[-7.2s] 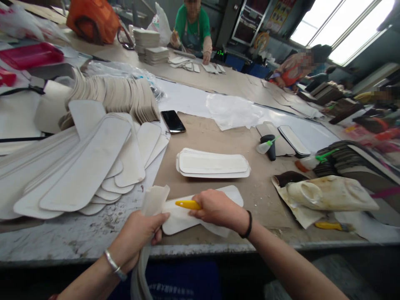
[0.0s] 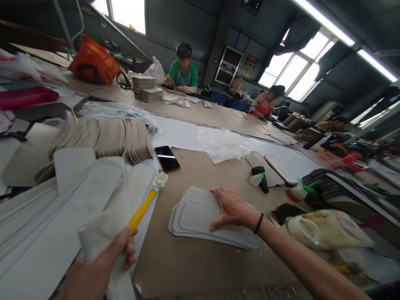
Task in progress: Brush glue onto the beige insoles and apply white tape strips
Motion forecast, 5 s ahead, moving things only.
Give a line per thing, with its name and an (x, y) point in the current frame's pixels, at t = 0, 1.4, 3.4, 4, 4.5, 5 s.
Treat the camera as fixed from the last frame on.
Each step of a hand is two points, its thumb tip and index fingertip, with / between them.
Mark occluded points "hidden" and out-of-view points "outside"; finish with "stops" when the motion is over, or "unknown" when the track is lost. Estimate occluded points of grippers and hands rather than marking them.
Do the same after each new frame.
yellow-handled glue brush: (145, 206) (156, 206) (165, 213) stops
bunch of white tape strips: (109, 254) (136, 297) (105, 242) (215, 215) (205, 210) (203, 215)
stack of beige insoles: (211, 225) hidden (199, 263) (197, 265) (202, 263) (203, 263)
left hand: (141, 226)/(134, 237) (153, 214)/(156, 222) (160, 217)/(146, 224) (221, 215)/(215, 221) (235, 226)/(224, 201) (196, 265)/(213, 239)

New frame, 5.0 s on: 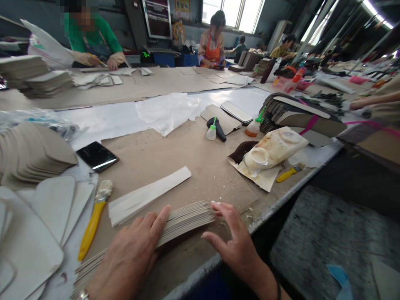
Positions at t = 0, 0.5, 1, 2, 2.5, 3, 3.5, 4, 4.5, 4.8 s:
right hand: (205, 229)/(212, 203) (217, 229)/(213, 216) (217, 230)/(213, 218) (213, 228)/(213, 219) (210, 238)/(214, 226) (209, 234)/(213, 207) (209, 233)/(212, 208) (208, 234)/(211, 208) (208, 231)/(211, 209) (208, 230)/(211, 209)

